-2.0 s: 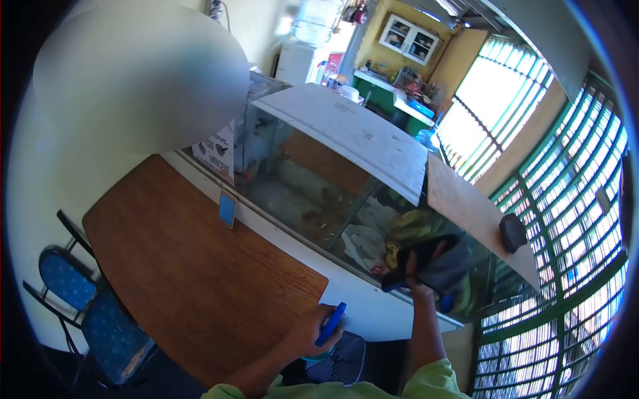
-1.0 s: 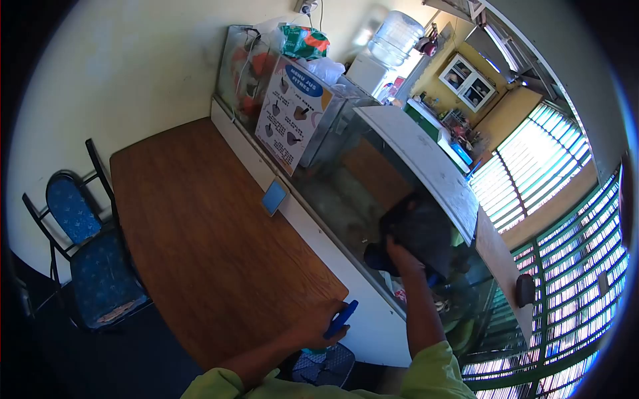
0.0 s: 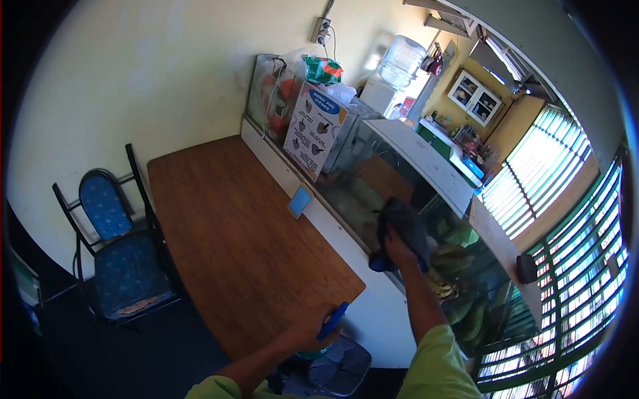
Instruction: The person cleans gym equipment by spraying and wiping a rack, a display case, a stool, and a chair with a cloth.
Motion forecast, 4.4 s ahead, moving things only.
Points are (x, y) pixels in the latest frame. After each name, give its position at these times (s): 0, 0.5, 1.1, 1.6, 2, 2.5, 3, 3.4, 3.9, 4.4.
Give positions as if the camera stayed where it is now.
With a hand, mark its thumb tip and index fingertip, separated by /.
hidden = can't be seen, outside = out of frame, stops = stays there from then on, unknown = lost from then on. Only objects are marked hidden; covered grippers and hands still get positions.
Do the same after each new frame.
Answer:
dark blue cleaning cloth: (401, 231) (418, 237) (396, 203) (399, 198) (376, 236) (349, 232) (343, 146) (329, 139) (300, 116) (291, 108)
blue spray bottle: (323, 333) (326, 314) (322, 206) (304, 192) (283, 199) (270, 195) (252, 169) (245, 155) (232, 153) (234, 148)
left hand: (340, 331)/(336, 311) (347, 312)/(346, 294) (339, 203)/(342, 195) (320, 196)/(328, 185) (301, 201)/(307, 190) (284, 200)/(292, 193) (265, 171)/(273, 165) (255, 155)/(263, 149) (241, 150)/(246, 147) (240, 144)/(246, 141)
right hand: (391, 239)/(394, 230) (403, 241)/(410, 235) (372, 192)/(388, 190) (377, 169)/(398, 173) (363, 211)/(377, 214) (343, 216)/(359, 228) (323, 127)/(345, 124) (309, 133)/(328, 123) (286, 123)/(287, 115) (283, 115)/(287, 102)

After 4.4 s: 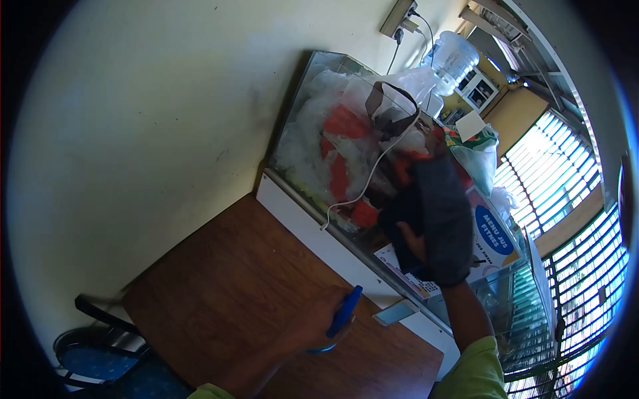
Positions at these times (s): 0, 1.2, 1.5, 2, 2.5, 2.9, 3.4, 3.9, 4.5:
dark blue cleaning cloth: (429, 221) (345, 214) (335, 161) (304, 188) (283, 186) (333, 233) (373, 208) (339, 347) (366, 355)
blue spray bottle: (336, 322) (302, 281) (303, 282) (302, 283) (299, 281) (304, 288) (297, 316) (290, 343) (288, 380)
left hand: (354, 318)/(349, 297) (312, 282)/(309, 265) (311, 284)/(309, 266) (311, 285)/(309, 263) (307, 283)/(305, 260) (314, 289)/(313, 267) unknown
right hand: (407, 229)/(416, 203) (330, 215)/(331, 188) (319, 152)/(333, 122) (293, 182)/(287, 158) (267, 184)/(264, 172) (326, 237)/(323, 228) (360, 206)/(366, 187) (341, 336)/(333, 335) (363, 364)/(378, 335)

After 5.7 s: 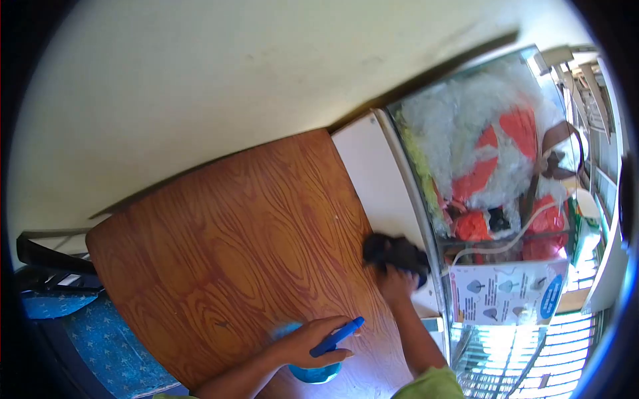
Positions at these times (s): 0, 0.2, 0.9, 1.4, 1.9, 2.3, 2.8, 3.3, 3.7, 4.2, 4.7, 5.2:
dark blue cleaning cloth: (396, 255) (372, 192) (401, 287) (444, 383) (427, 371) (433, 363) (429, 348) (452, 327) (412, 290) (412, 318) (408, 349) (423, 382)
blue spray bottle: (321, 354) (323, 354) (332, 367) (385, 389) (394, 392) (394, 392) (394, 392) (394, 392) (394, 392) (396, 393) outside outside
smartphone: (431, 324) (431, 324) (431, 324) (431, 324) (431, 324) (426, 328) (390, 243) (388, 233) stops
left hand: (351, 355)/(359, 325) (349, 354)/(354, 325) (357, 367)/(365, 342) (393, 394)/(405, 377) (387, 391)/(406, 360) (412, 335)/(412, 312) (378, 262)/(370, 228) (385, 281)/(377, 241) outside/(417, 381) outside/(419, 386) outside outside
right hand: (377, 270)/(383, 255) (360, 221)/(367, 203) (390, 308)/(390, 297) (437, 383)/(452, 379) (436, 371)/(435, 366) (439, 362)/(438, 356) (431, 349)/(432, 341) (441, 329)/(453, 319) (393, 307)/(402, 289) (398, 336)/(402, 320) (398, 367)/(401, 356) (419, 377)/(427, 377)

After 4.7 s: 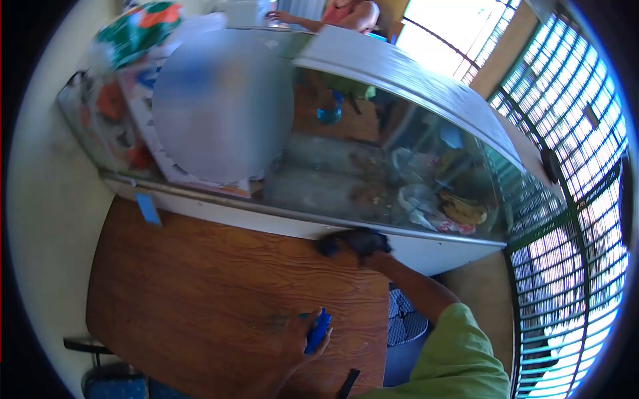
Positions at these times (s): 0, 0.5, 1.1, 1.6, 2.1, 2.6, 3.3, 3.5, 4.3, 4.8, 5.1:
dark blue cleaning cloth: (354, 242) (422, 257) (425, 360) (476, 335) (459, 309) (424, 296) (417, 292) (420, 311) (403, 358) (401, 221) (473, 245)
blue spray bottle: (316, 329) (356, 328) (365, 381) (392, 386) (420, 355) (407, 362) (425, 345) (432, 362) outside (443, 295) (448, 281)
black plastic stool: (405, 317) (405, 317) (405, 317) (405, 317) (405, 317) (405, 317) (399, 321) (402, 341) outside stops
left hand: (328, 331)/(320, 312) (371, 326)/(371, 309) (388, 377)/(396, 357) (419, 381)/(423, 362) (434, 345)/(425, 335) (412, 352)/(401, 347) (422, 342)/(413, 337) (430, 363)/(419, 358) outside (453, 289)/(445, 287) (459, 274)/(453, 272)
right hand: (361, 269)/(359, 255) (410, 255)/(420, 248) (434, 357)/(437, 349) (477, 339)/(487, 323) (459, 312)/(456, 301) (422, 296)/(418, 287) (413, 283)/(405, 287) (417, 307)/(407, 310) (407, 350)/(395, 350) (413, 230)/(399, 229) (476, 249)/(464, 247)

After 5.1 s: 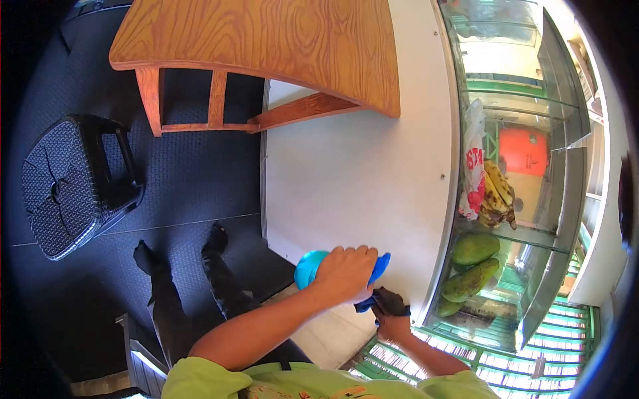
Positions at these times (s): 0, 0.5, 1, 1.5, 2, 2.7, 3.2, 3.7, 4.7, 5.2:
dark blue cleaning cloth: (383, 302) (391, 313) (378, 159) (362, 155) (358, 175) (316, 156) (322, 147) (329, 161) (313, 241) (282, 236)
blue spray bottle: (334, 269) (323, 287) (296, 272) (279, 281) (283, 276) (268, 275) (268, 271) (262, 266) (252, 256) (251, 252)
left hand: (365, 278)/(366, 263) (353, 296)/(356, 279) (324, 276)/(322, 259) (304, 284)/(301, 268) (306, 280)/(303, 266) (288, 273)/(284, 262) (286, 270)/(283, 260) (281, 263)/(277, 252) (269, 251)/(263, 240) (263, 245)/(257, 236)
right hand: (377, 311)/(375, 289) (388, 323)/(383, 306) (374, 194)/(371, 171) (353, 174)/(366, 144) (352, 189)/(354, 156) (312, 185)/(313, 160) (329, 168)/(318, 152) (328, 188)/(329, 166) (305, 251)/(299, 237) (287, 247)/(282, 234)

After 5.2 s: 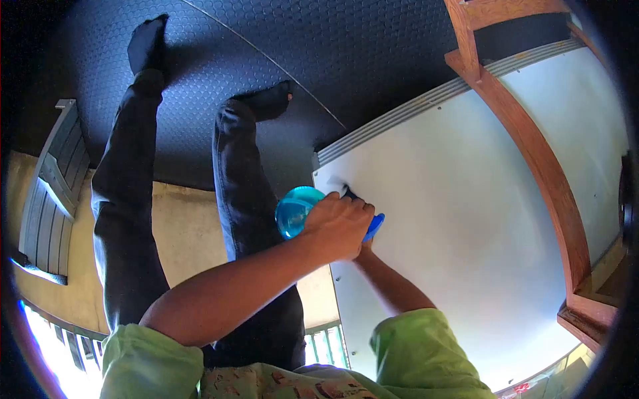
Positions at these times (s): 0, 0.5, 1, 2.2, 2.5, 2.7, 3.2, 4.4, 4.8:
dark blue cleaning cloth: (351, 198) (390, 123) (291, 244) hidden hidden hidden hidden hidden hidden
blue spray bottle: (319, 216) (305, 197) (256, 231) hidden hidden hidden hidden hidden hidden
left hand: (346, 232)/(352, 209) (337, 217)/(344, 196) (284, 254)/(299, 222) unknown
right hand: (343, 216)/(352, 194) (371, 143)/(386, 129) (289, 222)/(283, 225) unknown

